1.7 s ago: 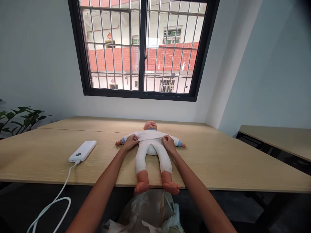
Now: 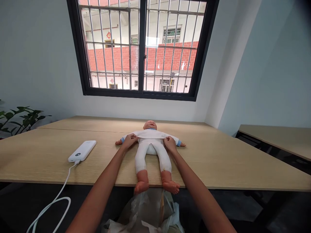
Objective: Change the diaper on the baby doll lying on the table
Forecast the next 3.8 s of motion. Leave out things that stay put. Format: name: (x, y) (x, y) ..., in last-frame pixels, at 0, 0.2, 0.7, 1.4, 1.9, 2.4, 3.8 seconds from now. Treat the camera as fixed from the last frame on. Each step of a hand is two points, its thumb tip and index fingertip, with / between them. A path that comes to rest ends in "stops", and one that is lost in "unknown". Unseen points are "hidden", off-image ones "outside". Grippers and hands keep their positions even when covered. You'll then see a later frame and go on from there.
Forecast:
right hand: (165, 139)/(165, 140) (166, 139)/(165, 139) (166, 140)/(166, 138) (165, 140)/(165, 140) (166, 139)/(166, 139) (165, 139)/(165, 139) (160, 140)/(158, 139)

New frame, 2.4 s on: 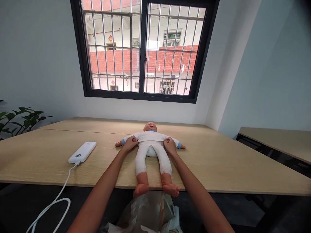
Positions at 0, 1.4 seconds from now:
right hand: (165, 141)/(165, 141) (160, 142)/(158, 141)

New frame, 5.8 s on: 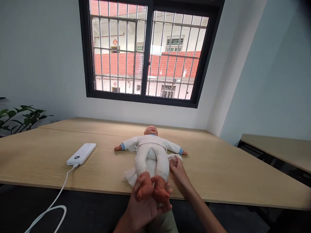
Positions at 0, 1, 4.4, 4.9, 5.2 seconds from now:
white disposable diaper: (151, 166) (150, 171) (152, 155) stops
left hand: (146, 176)/(158, 180) (128, 184)/(138, 191) unknown
right hand: (169, 160)/(173, 153) (160, 182)/(150, 176) (164, 148)/(165, 151) unknown

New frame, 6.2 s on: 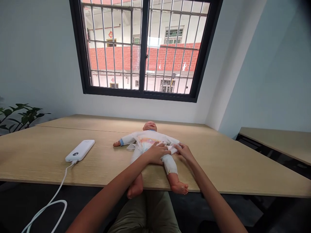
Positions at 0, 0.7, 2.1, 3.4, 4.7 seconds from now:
left hand: (165, 163)/(170, 156) (165, 162)/(169, 148) (161, 158)/(174, 154) (158, 159)/(167, 150) (131, 148)/(128, 147)
right hand: (173, 145)/(174, 147) (172, 149)/(173, 149) (168, 137)/(168, 141) (154, 139)/(154, 144) (163, 132)/(162, 135)

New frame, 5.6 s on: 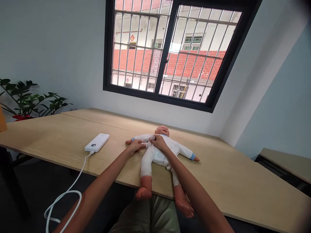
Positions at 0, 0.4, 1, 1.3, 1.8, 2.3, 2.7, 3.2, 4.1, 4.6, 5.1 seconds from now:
left hand: (147, 145)/(146, 145) (147, 142)/(142, 139) (154, 146)/(152, 140) (161, 148)/(160, 146) (160, 148)/(162, 152) (159, 149)/(158, 148) (159, 151)/(160, 147) (159, 150)/(159, 148) (160, 149)/(159, 151) (157, 145)/(157, 148) (158, 144)/(157, 148)
right hand: (150, 140)/(152, 142) (147, 142)/(146, 142) (154, 151)/(153, 147) (154, 151)/(157, 146) (169, 144)/(168, 139) (178, 145)/(176, 145) (176, 146)/(174, 146) stops

